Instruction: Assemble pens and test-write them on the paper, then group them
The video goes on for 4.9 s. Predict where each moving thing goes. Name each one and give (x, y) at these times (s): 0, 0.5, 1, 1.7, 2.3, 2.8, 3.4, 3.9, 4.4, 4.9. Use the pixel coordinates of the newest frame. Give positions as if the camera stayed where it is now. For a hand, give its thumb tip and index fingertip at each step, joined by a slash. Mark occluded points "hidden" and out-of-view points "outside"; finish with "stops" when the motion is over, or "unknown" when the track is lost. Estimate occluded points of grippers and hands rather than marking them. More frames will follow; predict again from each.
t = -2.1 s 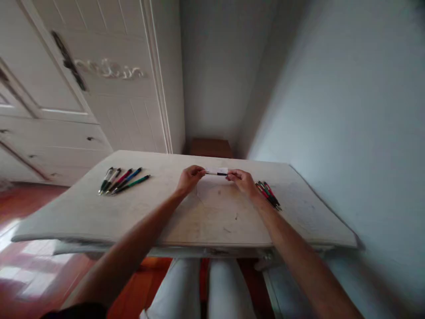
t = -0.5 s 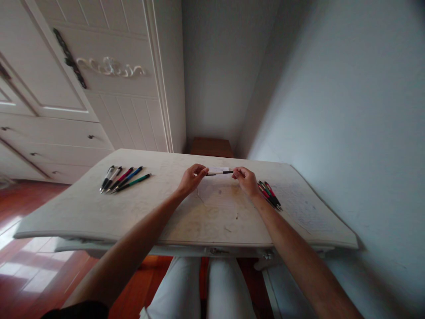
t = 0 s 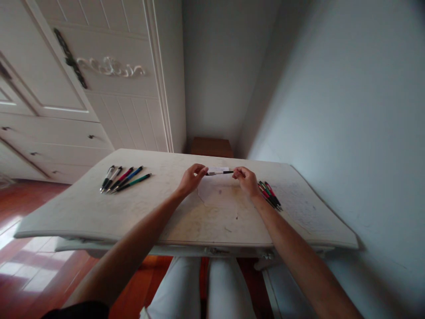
white pen with black grip: (218, 173) (219, 173) (218, 174) (218, 174) (190, 179) stops
left hand: (208, 169)/(206, 172) (213, 176)/(208, 167) (208, 176)/(208, 174) (210, 175)/(208, 173) (190, 154)/(192, 165) (184, 164)/(184, 162) (181, 165)/(185, 159) (181, 165)/(183, 160) (180, 164)/(185, 160) (183, 166)/(187, 159)
right hand: (234, 171)/(233, 173) (234, 170)/(234, 173) (234, 170)/(233, 172) (233, 175)/(232, 178) (238, 167)/(230, 176) (234, 170)/(227, 182) stops

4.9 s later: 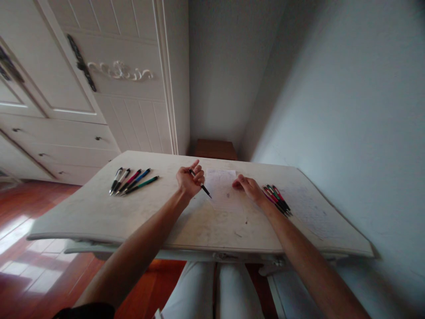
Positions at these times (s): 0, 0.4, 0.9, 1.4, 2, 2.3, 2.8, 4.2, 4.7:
white pen with black grip: (201, 183) (201, 184) (202, 186) (201, 185) (205, 180) (214, 183) (219, 181) (244, 182) (244, 182)
left hand: (192, 169)/(196, 162) (191, 169)/(196, 161) (193, 170)/(199, 162) (194, 167)/(199, 162) (194, 165)/(200, 162) (211, 175)/(211, 164) (222, 171)/(218, 163) (218, 187)/(219, 184) (218, 187)/(219, 183)
right hand: (240, 176)/(234, 187) (239, 176)/(234, 187) (237, 177)/(233, 188) (237, 178)/(232, 188) (237, 178)/(232, 185) (227, 186)/(226, 190) (224, 189)/(223, 191) (233, 186)/(233, 188) (233, 186)/(233, 188)

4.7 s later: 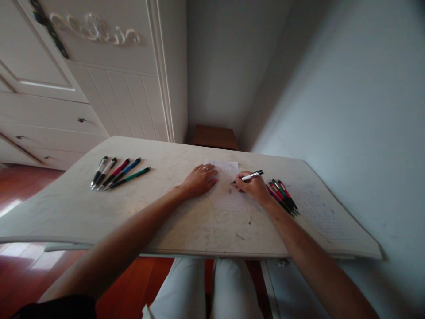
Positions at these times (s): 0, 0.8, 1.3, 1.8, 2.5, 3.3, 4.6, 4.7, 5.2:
right hand: (236, 181)/(235, 182) (232, 180)/(230, 181) (231, 182)/(230, 184) (231, 182)/(230, 185) (230, 183)/(231, 185) (233, 186)/(234, 190) (237, 186)/(236, 189) (239, 184)/(239, 189) (246, 180)/(248, 186)

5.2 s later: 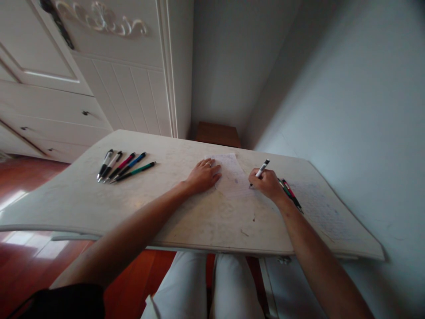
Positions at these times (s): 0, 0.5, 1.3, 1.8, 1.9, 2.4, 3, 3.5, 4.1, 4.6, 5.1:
white pen with black grip: (260, 173) (254, 176) (251, 178) (249, 180) (249, 180) (251, 179) (256, 175) (261, 172) (251, 181) stops
right hand: (251, 177)/(253, 184) (242, 180)/(242, 184) (238, 181)/(238, 185) (236, 185)/(235, 187) (235, 184)/(234, 187) (238, 183)/(238, 186) (246, 181)/(246, 185) (250, 177)/(250, 183) (238, 186)/(237, 189) (236, 189)/(234, 190) (237, 188)/(237, 193)

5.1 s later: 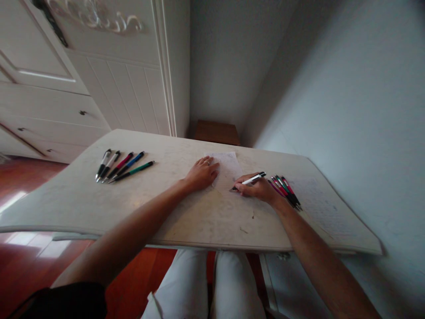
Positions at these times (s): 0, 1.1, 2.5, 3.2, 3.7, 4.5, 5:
white pen with black grip: (248, 181) (263, 171) (270, 167) (269, 162) (256, 174) (323, 195) (309, 194)
right hand: (236, 186)/(236, 190) (251, 174)/(251, 179) (289, 150)/(264, 157) (275, 152)/(265, 153) (255, 177)/(249, 171) (355, 208)/(331, 196) (312, 201)/(308, 193)

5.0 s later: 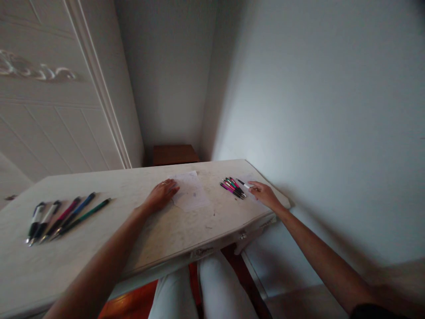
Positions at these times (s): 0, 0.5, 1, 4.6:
green pen with black grip: (82, 218) (82, 218) (82, 218) (125, 207)
left hand: (177, 188)/(177, 185) (178, 190)/(177, 186) (177, 189)/(177, 186) (113, 213)/(112, 209)
right hand: (249, 189)/(247, 185) (250, 181)/(253, 182) (246, 171)/(253, 177) unknown

